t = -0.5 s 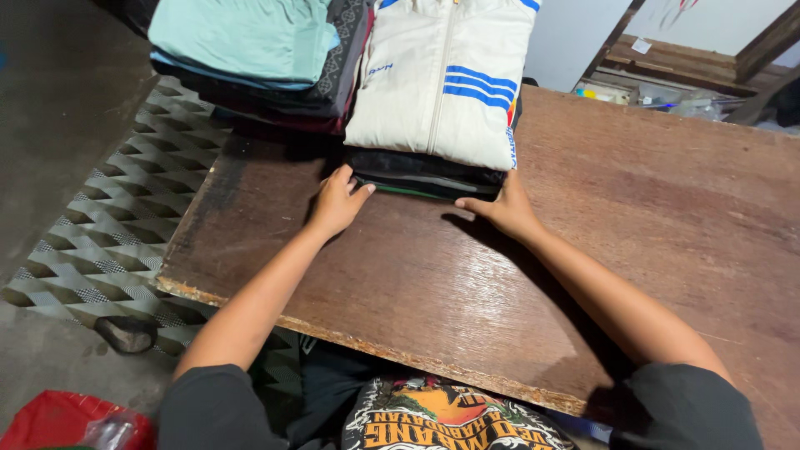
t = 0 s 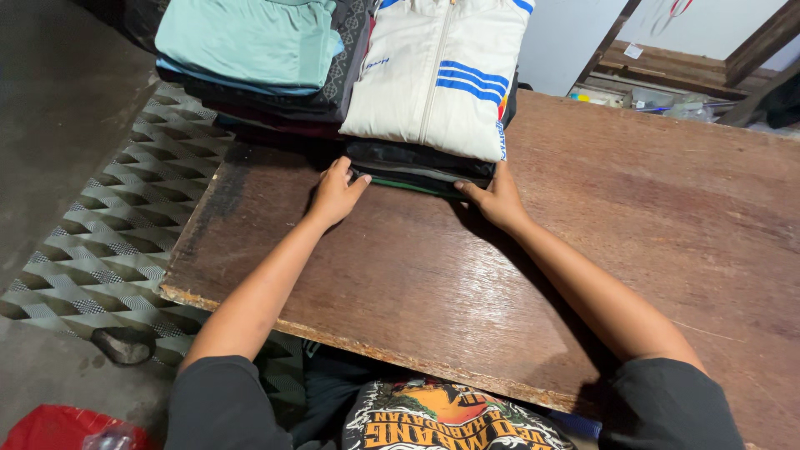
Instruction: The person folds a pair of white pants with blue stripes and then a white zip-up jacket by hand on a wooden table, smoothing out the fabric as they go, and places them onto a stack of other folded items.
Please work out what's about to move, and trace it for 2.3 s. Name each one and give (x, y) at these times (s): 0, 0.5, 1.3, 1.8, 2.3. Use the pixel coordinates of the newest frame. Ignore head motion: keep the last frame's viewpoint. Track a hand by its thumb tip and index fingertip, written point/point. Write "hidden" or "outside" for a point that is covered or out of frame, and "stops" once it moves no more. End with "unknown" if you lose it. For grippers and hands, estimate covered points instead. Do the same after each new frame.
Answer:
left hand: (368, 178)/(357, 162) (321, 152)/(314, 129) (204, 68)/(158, 40) (312, 220)/(281, 186) (381, 233)/(375, 191)
right hand: (458, 183)/(479, 149) (462, 145)/(498, 82) (351, 105)/(377, 50) (358, 231)/(365, 184) (424, 258)/(421, 214)

